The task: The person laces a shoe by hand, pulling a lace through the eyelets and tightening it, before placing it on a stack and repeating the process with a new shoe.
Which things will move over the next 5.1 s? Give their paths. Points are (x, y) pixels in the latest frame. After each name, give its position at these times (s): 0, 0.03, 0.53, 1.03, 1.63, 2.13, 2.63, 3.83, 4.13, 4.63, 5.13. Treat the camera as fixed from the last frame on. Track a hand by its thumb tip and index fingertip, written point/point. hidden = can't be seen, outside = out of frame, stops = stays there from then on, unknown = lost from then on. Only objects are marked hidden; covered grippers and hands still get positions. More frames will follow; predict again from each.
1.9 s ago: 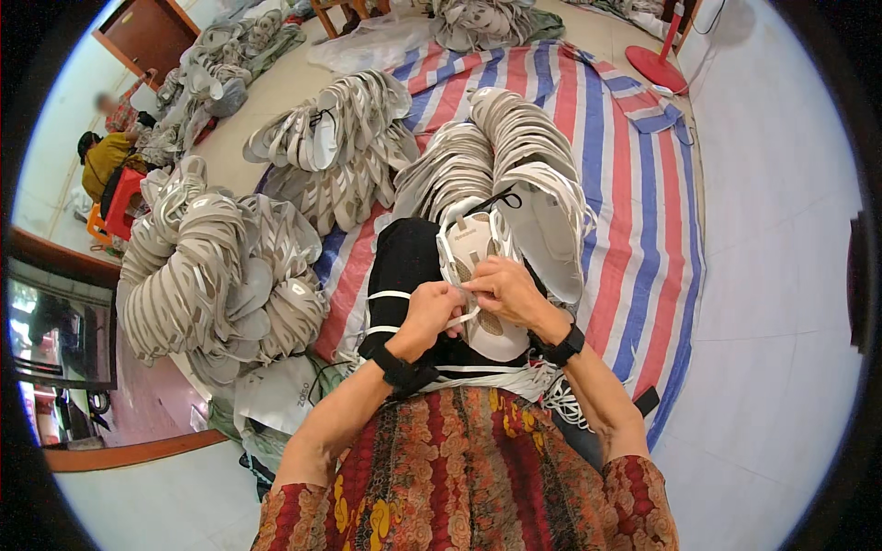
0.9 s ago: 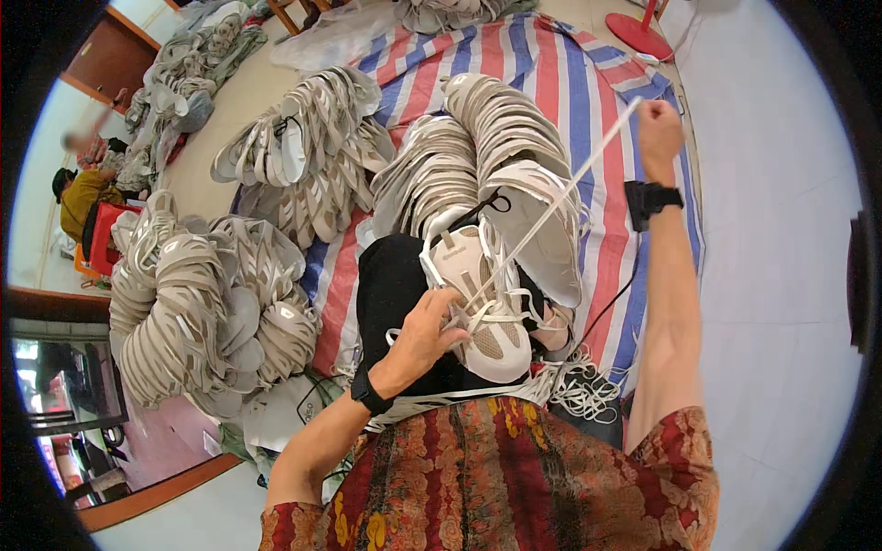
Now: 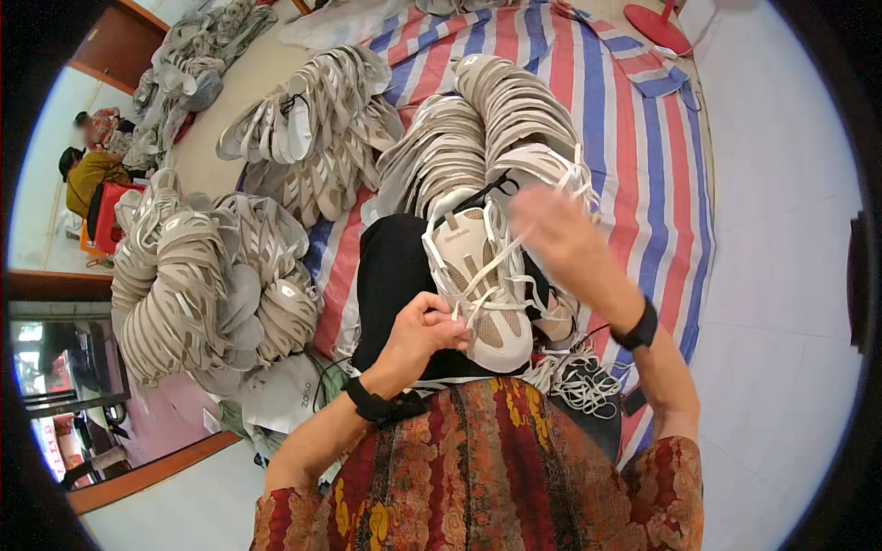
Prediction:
left hand: (461, 322)/(450, 310) (460, 322)/(449, 310) (436, 286)/(436, 282) (501, 279)/(504, 273) (240, 332)/(236, 329) (450, 273)/(439, 265) (457, 274)/(441, 292) (415, 304)/(408, 289) (457, 291)/(446, 287) (457, 283)/(448, 301) (398, 304)/(393, 316)
right hand: (537, 238)/(525, 221) (514, 268)/(501, 253) (532, 242)/(526, 225) (519, 281)/(512, 256) (498, 255)/(493, 248) (504, 307)/(509, 294) (552, 266)/(563, 295) (504, 303)/(506, 295) (515, 310)/(510, 302) (515, 290)/(519, 277) (498, 275)/(499, 266)

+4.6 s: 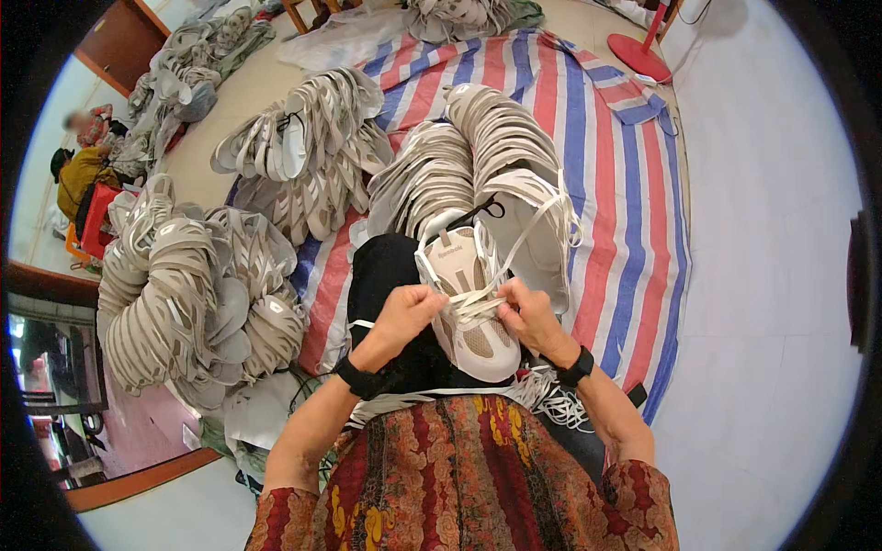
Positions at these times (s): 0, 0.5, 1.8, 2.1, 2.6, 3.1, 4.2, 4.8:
white flat shoelace: (473, 302) (464, 303) (468, 303) (470, 301) (461, 299) (441, 317) (453, 327) (453, 323)
left hand: (445, 300)/(436, 317) (388, 319)/(384, 331) (370, 349)/(350, 304) (439, 325)/(442, 304) (218, 429)/(218, 431) (192, 438)/(190, 430) (437, 306)/(434, 308) (442, 298)/(435, 307)
right hand: (500, 306)/(503, 294) (484, 292)/(485, 283) (540, 300)/(535, 283) (504, 285)/(501, 281) (488, 277)/(491, 275) (449, 330)/(443, 317) (466, 308)/(456, 294) (468, 309)/(448, 298)

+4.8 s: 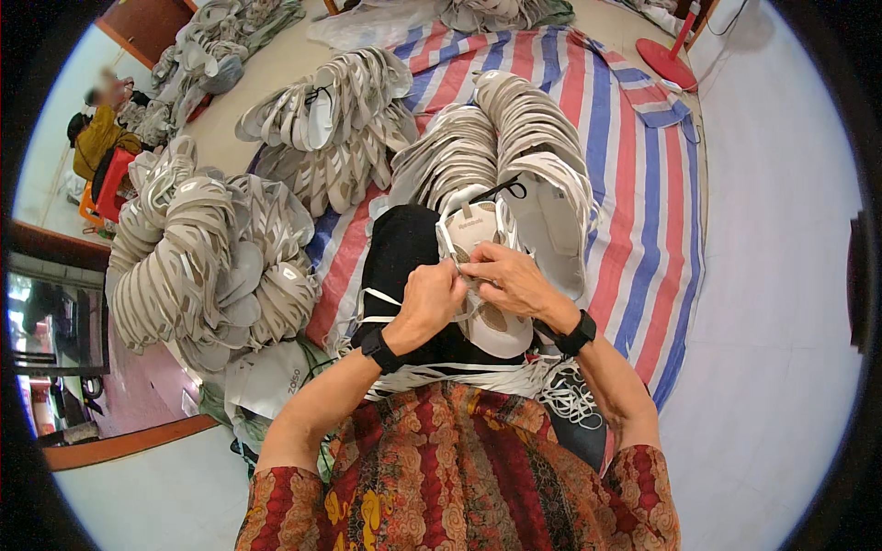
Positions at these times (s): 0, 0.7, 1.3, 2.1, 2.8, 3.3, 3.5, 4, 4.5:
white flat shoelace: (469, 298) (492, 273) (497, 277) (494, 277) (482, 270) stops
left hand: (459, 272)/(451, 280) (472, 261)/(466, 248) (496, 255)/(496, 255) (492, 250)/(495, 248) (253, 286)/(247, 272) (451, 310)/(446, 301) (457, 281)/(446, 277) (458, 276)/(462, 288) (452, 255)/(444, 248)
right hand: (485, 284)/(466, 271) (533, 230)/(536, 231) (524, 252)/(519, 258) (512, 252)/(512, 258) (649, 190)/(660, 171) (539, 240)/(532, 229) (520, 255)/(510, 230) (531, 216)/(535, 221) (502, 291)/(506, 274)

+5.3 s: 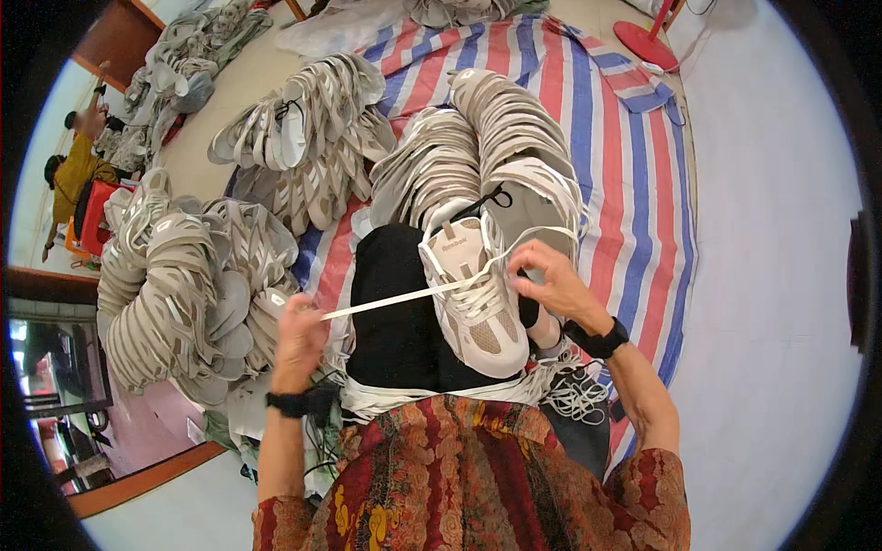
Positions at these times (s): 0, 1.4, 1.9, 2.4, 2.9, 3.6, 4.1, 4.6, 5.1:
white flat shoelace: (470, 285) (479, 298) (478, 293) (477, 294) (466, 293) (455, 299) (459, 303) (476, 284) (482, 296)
left hand: (322, 312)/(313, 302) (210, 392)/(210, 382) (470, 251)/(475, 249) (480, 251)/(486, 253) (414, 260)/(418, 259) (436, 288)/(434, 294) (439, 286)/(433, 262) (474, 273)/(474, 255) (486, 271)/(486, 257)
right hand: (514, 291)/(511, 280) (733, 326)/(719, 296) (500, 265)/(499, 265) (502, 263)/(502, 268) (492, 260)/(493, 249) (466, 289)/(451, 278) (459, 285)/(448, 277) (536, 221)/(533, 204) (510, 264)/(489, 241)

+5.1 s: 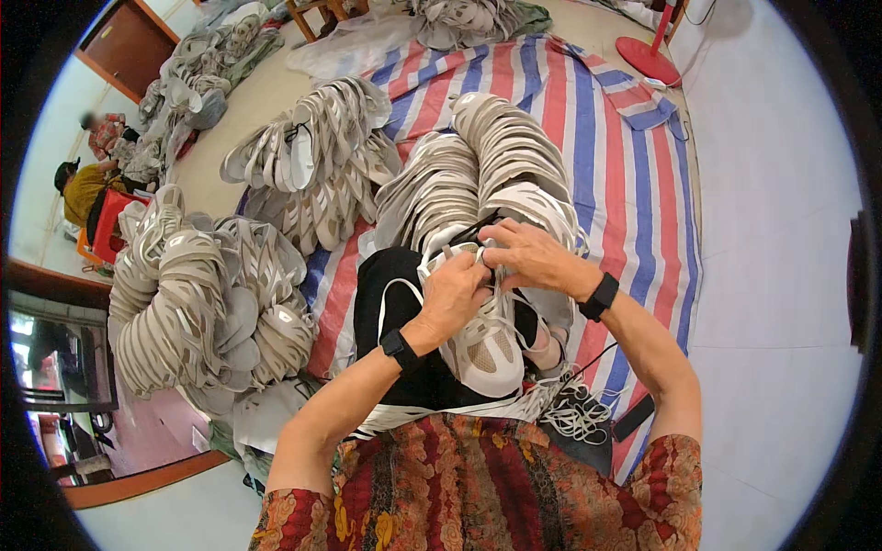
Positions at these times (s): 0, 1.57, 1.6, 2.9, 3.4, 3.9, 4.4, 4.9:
white flat shoelace: (481, 315) (471, 308) (469, 308) (475, 305) (474, 305) (475, 307) (477, 297) (470, 303)
left hand: (485, 292)/(486, 277) (454, 288)/(443, 249) (454, 289)/(443, 249) (460, 287)/(454, 280) (450, 292)/(446, 292) (455, 288)/(453, 283) (456, 297)/(445, 294) (454, 299)/(449, 299)
right hand: (509, 284)/(487, 263) (488, 293)/(487, 288) (487, 293)/(487, 288) (469, 363)/(474, 355) (488, 347)/(492, 340) (482, 286)/(481, 283) (567, 202)/(569, 199) (482, 278)/(478, 267)

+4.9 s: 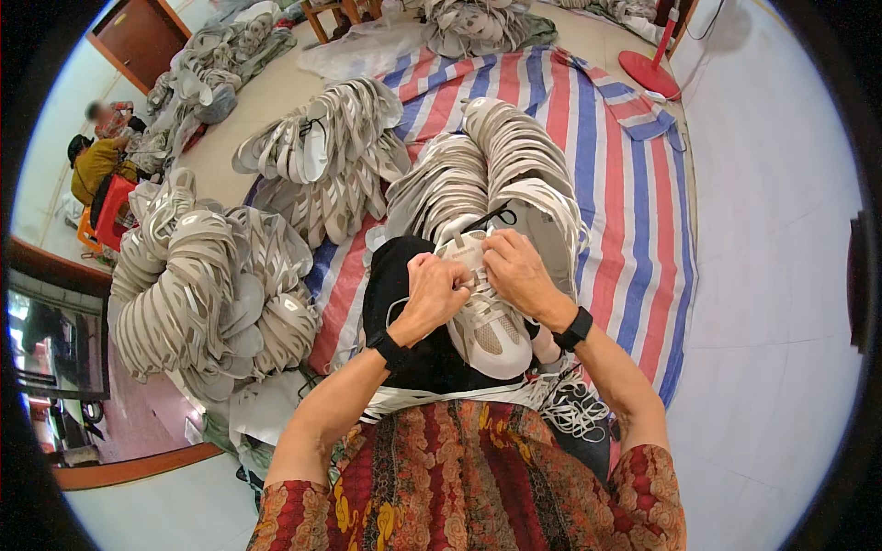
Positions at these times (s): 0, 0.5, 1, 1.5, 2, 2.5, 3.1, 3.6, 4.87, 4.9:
left hand: (464, 288)/(459, 288) (414, 276)/(412, 285) (392, 298)/(391, 278) (420, 279)/(411, 270) (346, 289)/(339, 286) (381, 303)/(376, 299) (429, 337)/(426, 291) (458, 324)/(456, 313) (464, 283)/(467, 264) (465, 283)/(468, 264)
right hand: (491, 268)/(488, 258) (574, 181)/(576, 168) (543, 295)/(537, 273) (545, 260)/(522, 258) (512, 309)/(506, 298) (513, 277)/(513, 266) (515, 256)/(509, 240) (539, 245)/(535, 238) (497, 280)/(498, 275) (494, 281)/(496, 277)

